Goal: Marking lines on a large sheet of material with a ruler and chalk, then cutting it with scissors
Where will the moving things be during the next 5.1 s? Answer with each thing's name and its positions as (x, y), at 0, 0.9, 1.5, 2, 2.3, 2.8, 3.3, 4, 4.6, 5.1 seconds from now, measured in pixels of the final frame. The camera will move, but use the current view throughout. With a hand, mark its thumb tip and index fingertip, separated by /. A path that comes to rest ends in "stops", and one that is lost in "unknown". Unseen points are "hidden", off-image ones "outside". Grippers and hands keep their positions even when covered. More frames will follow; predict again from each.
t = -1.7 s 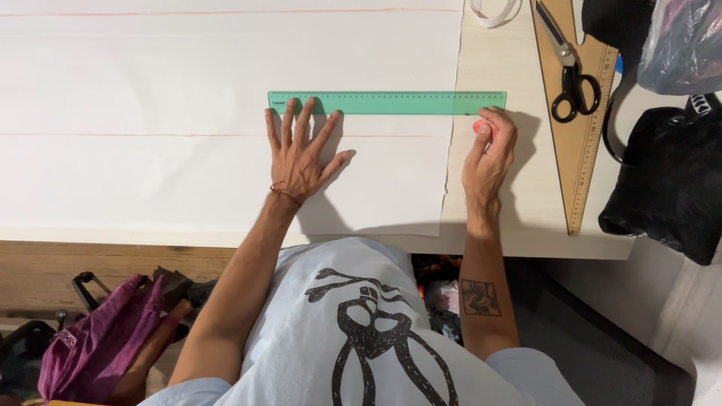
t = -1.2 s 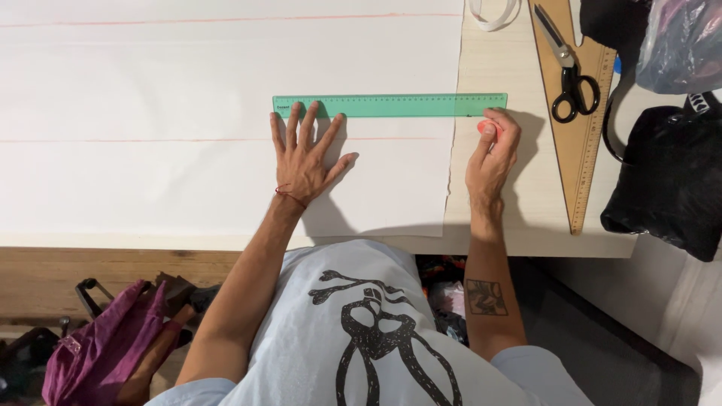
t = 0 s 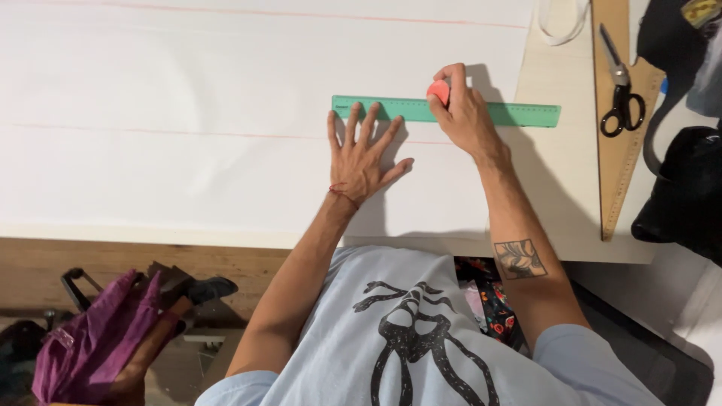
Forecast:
green plastic ruler: (447, 112) (437, 107) (431, 105) (431, 102) (432, 105) (437, 107) (439, 109) (426, 107) stops
pink tailor's chalk: (439, 92) (433, 86) (431, 81) (431, 76) (430, 81) (438, 81) (381, 73) (337, 82) stops
left hand: (414, 162)/(401, 118) (410, 158)/(396, 114) (409, 158)/(395, 113) (409, 159)/(396, 113) (408, 159)/(395, 114) (408, 159)/(395, 114) (410, 164)/(396, 117) (405, 166)/(391, 118) (403, 167)/(386, 112) (403, 167)/(387, 113)
right hand: (434, 94)/(439, 83) (429, 88)/(433, 76) (426, 85)/(432, 72) (427, 82)/(431, 70) (426, 84)/(430, 72) (435, 84)/(440, 69) (379, 80)/(381, 60) (336, 88)/(337, 73) (334, 80)/(335, 65) (333, 80)/(334, 68)

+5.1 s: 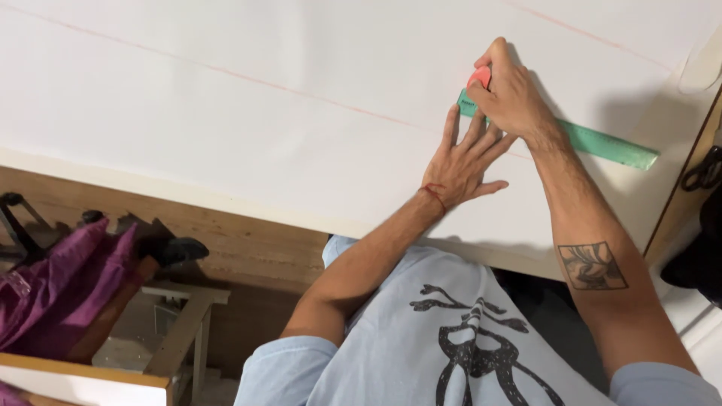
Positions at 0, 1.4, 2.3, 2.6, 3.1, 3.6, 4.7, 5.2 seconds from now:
green plastic ruler: (556, 130) (487, 122) (409, 94) (402, 93) (401, 89) (404, 87) (385, 84) (376, 79)
pink tailor's chalk: (479, 80) (576, 198) (478, 148) (474, 147) (471, 143) (473, 142) (377, 59) (374, 54)
left hand: (507, 183)/(517, 127) (436, 171)/(438, 118) (361, 145)/(350, 86) (361, 142)/(343, 82) (363, 139)/(340, 78) (362, 138)/(343, 76) (341, 151)/(331, 74) (339, 153)/(329, 72)
right hand: (482, 80)/(485, 66) (577, 197)/(581, 188) (477, 152)/(480, 133) (473, 149)/(476, 132) (471, 147)/(473, 128) (471, 147)/(473, 129) (379, 59)/(383, 48) (374, 53)/(378, 45)

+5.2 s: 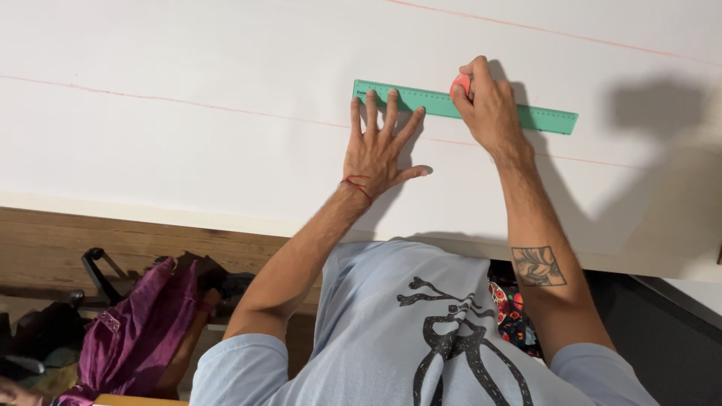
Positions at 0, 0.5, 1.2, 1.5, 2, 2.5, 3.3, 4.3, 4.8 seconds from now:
green plastic ruler: (465, 107) (464, 105) (464, 103) (464, 108) (463, 108) (456, 106) (455, 106) (475, 111) (371, 100)
pink tailor's chalk: (461, 87) (461, 80) (458, 78) (486, 24) (368, 71) (360, 68) (358, 60) (552, 147) (449, 138)
left hand: (431, 174)/(424, 107) (429, 175)/(424, 107) (428, 174)/(423, 106) (431, 176)/(423, 108) (433, 175)/(418, 110) (431, 176)/(419, 107) (429, 176)/(420, 108) (436, 173)/(426, 112) (333, 149)/(320, 99)
right hand: (462, 86)/(465, 79) (462, 81)/(466, 72) (459, 77)/(463, 70) (482, 31)/(498, 17) (373, 80)/(371, 61) (364, 77)/(364, 59) (361, 73)/(359, 56) (549, 152)/(554, 144) (447, 142)/(455, 133)

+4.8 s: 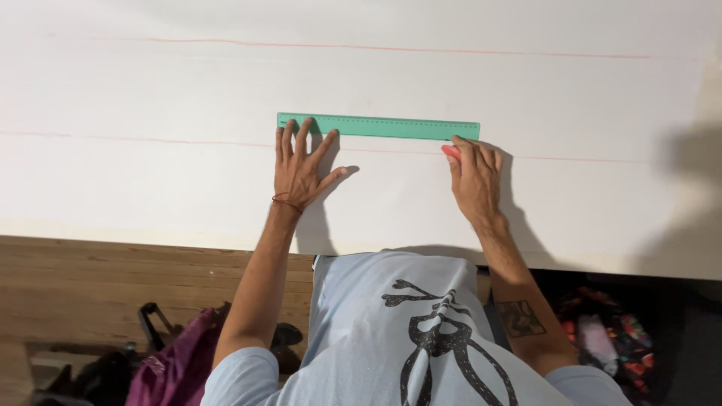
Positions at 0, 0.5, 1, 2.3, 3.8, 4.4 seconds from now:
green plastic ruler: (379, 127) (319, 127) (313, 121) (311, 118) (302, 115) (302, 117)
pink tailor's chalk: (451, 152) (388, 154) (386, 147) (387, 135) (297, 99) (297, 93)
left hand: (351, 171)/(337, 131) (295, 171)/(279, 131) (289, 165)/(275, 128) (290, 167)/(274, 126) (294, 180)/(270, 121) (294, 180)/(271, 120)
right hand: (450, 156)/(456, 147) (381, 155)/(389, 151) (380, 150)/(387, 146) (380, 135)/(386, 135) (296, 102)/(299, 94) (298, 99)/(299, 89)

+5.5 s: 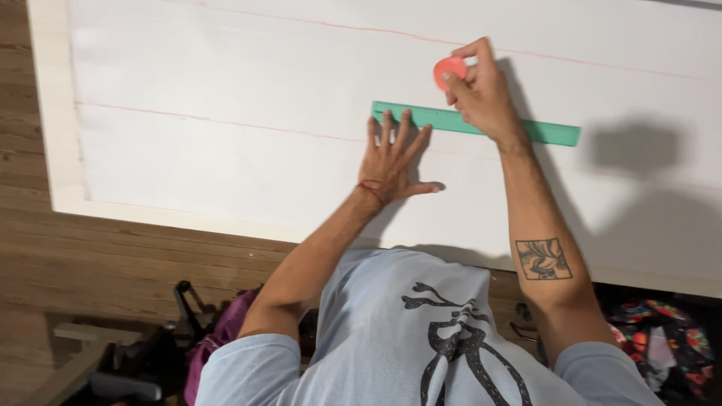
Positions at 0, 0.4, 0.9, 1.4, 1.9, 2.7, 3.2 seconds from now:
pink tailor's chalk: (450, 73) (383, 95) (386, 93) (381, 84) (384, 86) (547, 115) (558, 153)
left hand: (441, 192)/(429, 126) (433, 189)/(422, 130) (432, 187)/(422, 129) (433, 187)/(426, 126) (433, 187)/(426, 126) (436, 184)/(427, 125) (426, 177)/(419, 127)
right hand: (445, 76)/(455, 62) (383, 95)/(387, 85) (386, 97)/(388, 89) (381, 91)/(382, 84) (386, 87)/(386, 80) (541, 107)/(551, 109) (555, 153)/(559, 151)

